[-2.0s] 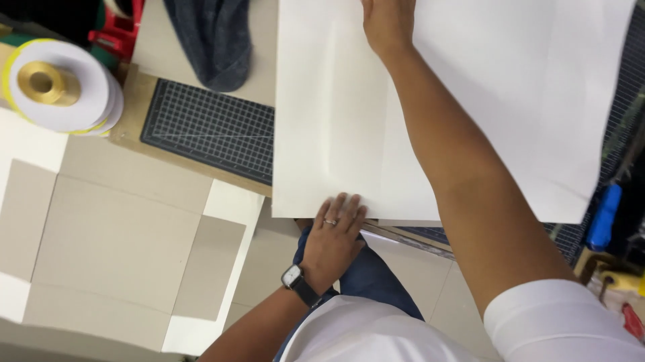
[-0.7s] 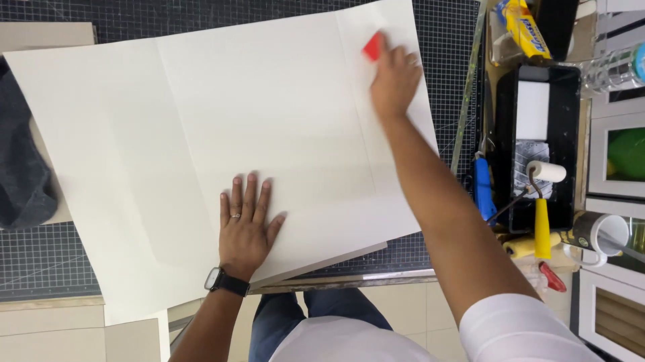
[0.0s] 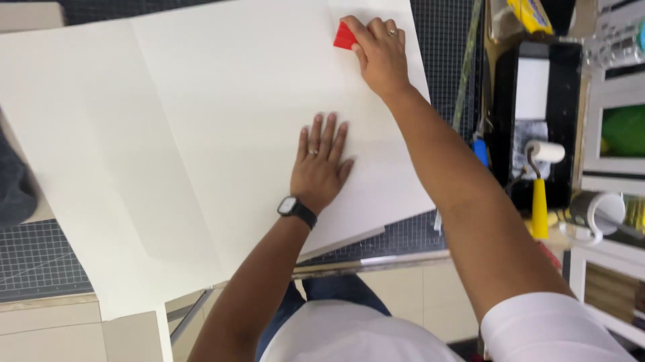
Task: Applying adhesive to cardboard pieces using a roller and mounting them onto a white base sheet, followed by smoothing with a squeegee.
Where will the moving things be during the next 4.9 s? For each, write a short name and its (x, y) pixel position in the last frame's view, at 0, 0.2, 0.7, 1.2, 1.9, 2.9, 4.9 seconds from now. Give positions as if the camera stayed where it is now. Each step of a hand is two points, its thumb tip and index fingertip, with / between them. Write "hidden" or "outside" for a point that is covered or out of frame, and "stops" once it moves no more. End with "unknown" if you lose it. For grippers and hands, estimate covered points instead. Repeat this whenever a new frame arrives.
red squeegee: (346, 36) (363, 123) (388, 148) (408, 147) (436, 147) (397, 17) hidden
left hand: (353, 158)/(344, 122) (352, 154)/(342, 121) (358, 151)/(344, 117) (361, 146)/(351, 113) (368, 137)/(358, 109) (375, 113)/(362, 73) (363, 103)/(355, 69)
right hand: (355, 46)/(344, 19) (375, 124)/(361, 107) (399, 153)/(389, 137) unknown

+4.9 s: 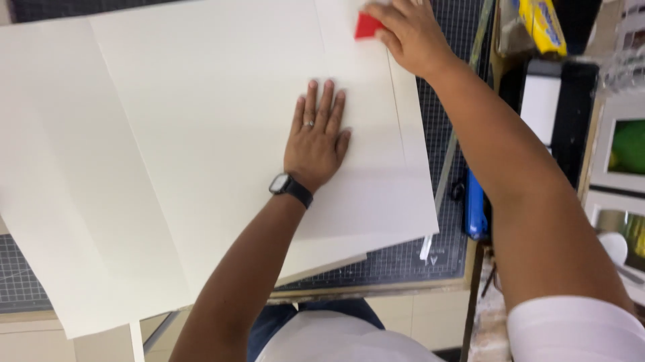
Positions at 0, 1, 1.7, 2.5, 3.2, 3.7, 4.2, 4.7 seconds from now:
red squeegee: hidden (356, 36) (341, 41) (374, 202) (313, 165) (215, 161) (48, 64) (183, 153)
left hand: (348, 126)/(341, 89) (346, 126)/(338, 89) (344, 126)/(336, 89) (337, 191)/(333, 155) (270, 242)/(249, 210) (266, 232)/(225, 197) (210, 253)/(178, 223) (202, 255)/(150, 224)

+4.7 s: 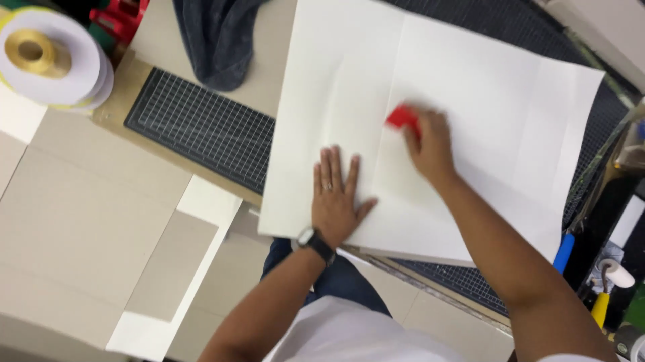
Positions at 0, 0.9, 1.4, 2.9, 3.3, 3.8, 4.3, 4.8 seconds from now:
red squeegee: (402, 118) (355, 93) (337, 181) (381, 187) (367, 204) (327, 199) (345, 152) (357, 39)
left hand: (376, 196)/(355, 154) (316, 165)/(313, 135) (314, 162)/(312, 132) (330, 195)/(333, 166) (320, 201)/(323, 171) (321, 213)/(313, 172) (339, 232)/(348, 205) (373, 182)/(369, 157)
right hand: (401, 126)/(408, 110) (363, 106)/(364, 84) (344, 193)/(343, 177) (388, 196)/(389, 186) (377, 205)/(377, 195) (336, 204)/(332, 195) (353, 160)/(350, 145) (365, 51)/(363, 29)

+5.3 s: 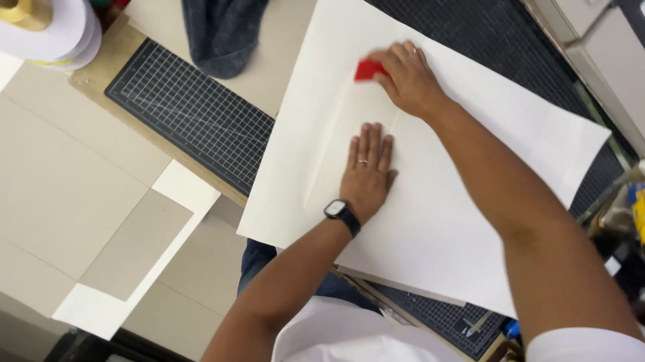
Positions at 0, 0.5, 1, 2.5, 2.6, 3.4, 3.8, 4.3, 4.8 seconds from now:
red squeegee: (369, 70) (341, 86) (319, 156) (343, 122) (330, 144) (339, 107) (317, 168) (373, 146) (355, 241)
left hand: (395, 168)/(388, 133) (397, 171)/(394, 138) (399, 174)/(394, 152) (315, 269)/(323, 234) (313, 269)/(321, 235) (307, 272)/(317, 240) (305, 272)/(318, 240) (306, 278)/(318, 244) (322, 276)/(323, 243)
right hand: (377, 74)/(371, 59) (344, 73)/(340, 77) (332, 144)/(316, 152) (346, 142)/(350, 125) (336, 162)/(339, 145) (351, 123)/(348, 103) (327, 180)/(327, 163) (379, 158)/(382, 146) (367, 241)/(363, 228)

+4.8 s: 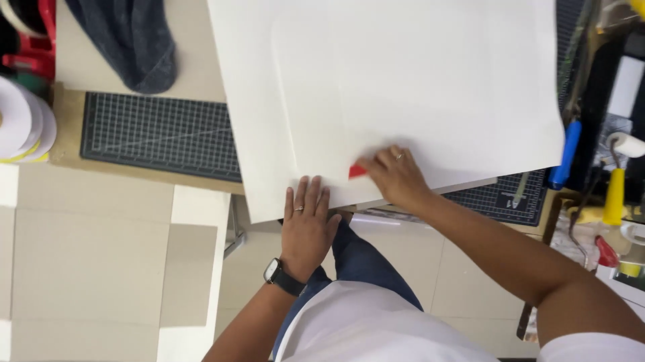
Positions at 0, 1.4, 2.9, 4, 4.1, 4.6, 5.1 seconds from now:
white sheet with mounted cardboard: (393, 80) (393, 80) (393, 80) (393, 80) (393, 80) (391, 87) (374, 138)
red squeegee: (357, 171) outside (493, 160) (523, 171) (536, 175) (539, 189) (536, 209)
left hand: (342, 215)/(329, 187) (401, 206)/(397, 179) (365, 207)/(361, 206) (338, 216)/(343, 204) (326, 227)/(322, 216) (286, 210)/(286, 216) (239, 276)/(259, 259)
right hand: (368, 165)/(358, 155) outside (508, 178)/(525, 156) (524, 182)/(551, 166) (536, 187)/(570, 174) (521, 211)/(531, 197) (434, 260)/(425, 240)

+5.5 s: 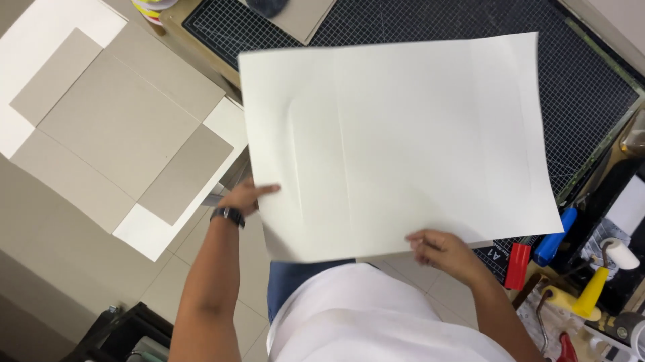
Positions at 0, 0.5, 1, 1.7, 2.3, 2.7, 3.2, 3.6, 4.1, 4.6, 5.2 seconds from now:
white sheet with mounted cardboard: (398, 149) (387, 145) (371, 149) (238, 129) outside (82, 124) (93, 120) stops
left hand: (275, 181)/(275, 176) (233, 137)/(277, 146) (220, 123)/(263, 133) (98, 202)/(145, 187) outside/(34, 166) (28, 209)/(61, 203) (67, 197)/(58, 201) outside outside outside outside
right hand: (413, 244)/(409, 241) (421, 186)/(431, 170) (416, 178)/(425, 154) (233, 183)/(225, 150) outside (102, 188)/(109, 159) (230, 196)/(241, 179) (220, 191)/(225, 186) (30, 258)/(44, 250) outside outside

